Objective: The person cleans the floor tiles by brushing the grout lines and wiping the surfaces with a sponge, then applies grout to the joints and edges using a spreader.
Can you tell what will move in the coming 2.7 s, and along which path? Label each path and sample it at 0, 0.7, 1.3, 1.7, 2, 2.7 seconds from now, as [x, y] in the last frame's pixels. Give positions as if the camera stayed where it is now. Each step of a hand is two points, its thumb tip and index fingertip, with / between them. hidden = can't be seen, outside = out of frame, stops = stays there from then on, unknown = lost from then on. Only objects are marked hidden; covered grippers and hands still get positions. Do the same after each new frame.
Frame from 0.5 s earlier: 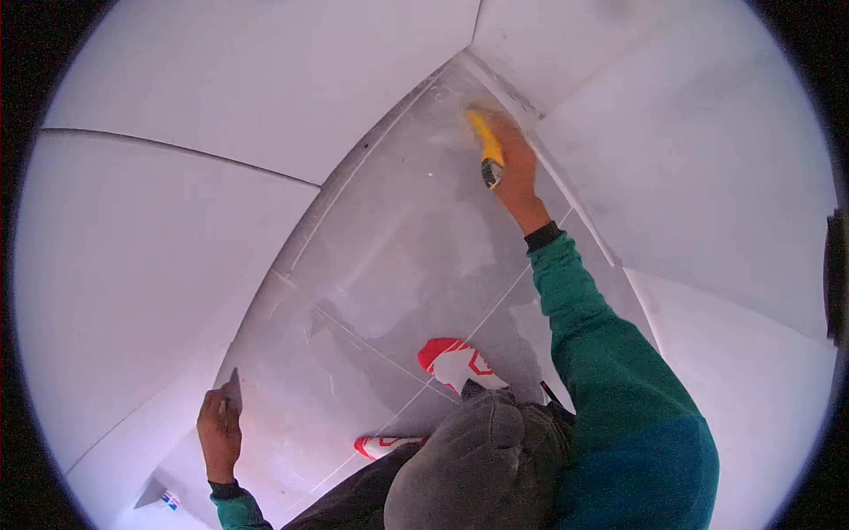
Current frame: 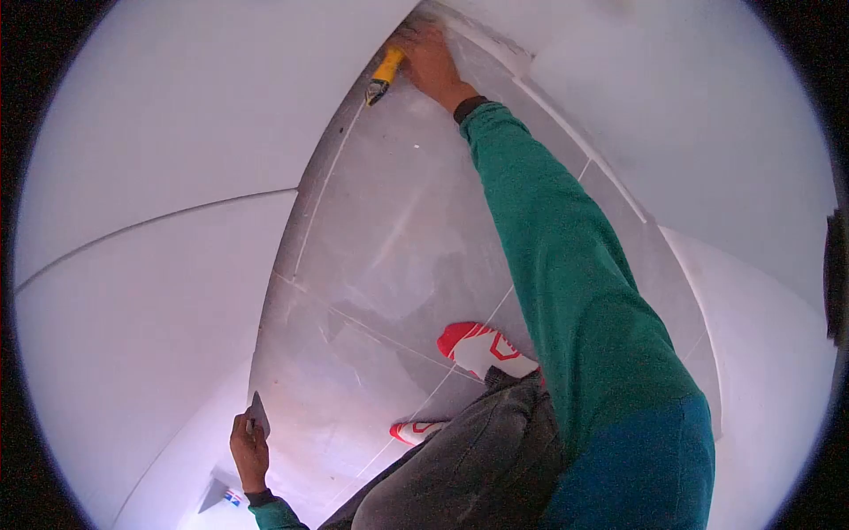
yellow-handled brush: [389, 65] [384, 66] [347, 137] [426, 97] [333, 204] [412, 106]
flat gray grout spreader: [259, 416] [260, 417] [255, 415] [248, 412] [245, 406] [251, 419]
right hand: [411, 58]/[389, 35] [407, 60]/[388, 39] [358, 116]/[352, 96] [416, 100]/[410, 74] [352, 179]/[338, 155] [406, 114]/[401, 90]

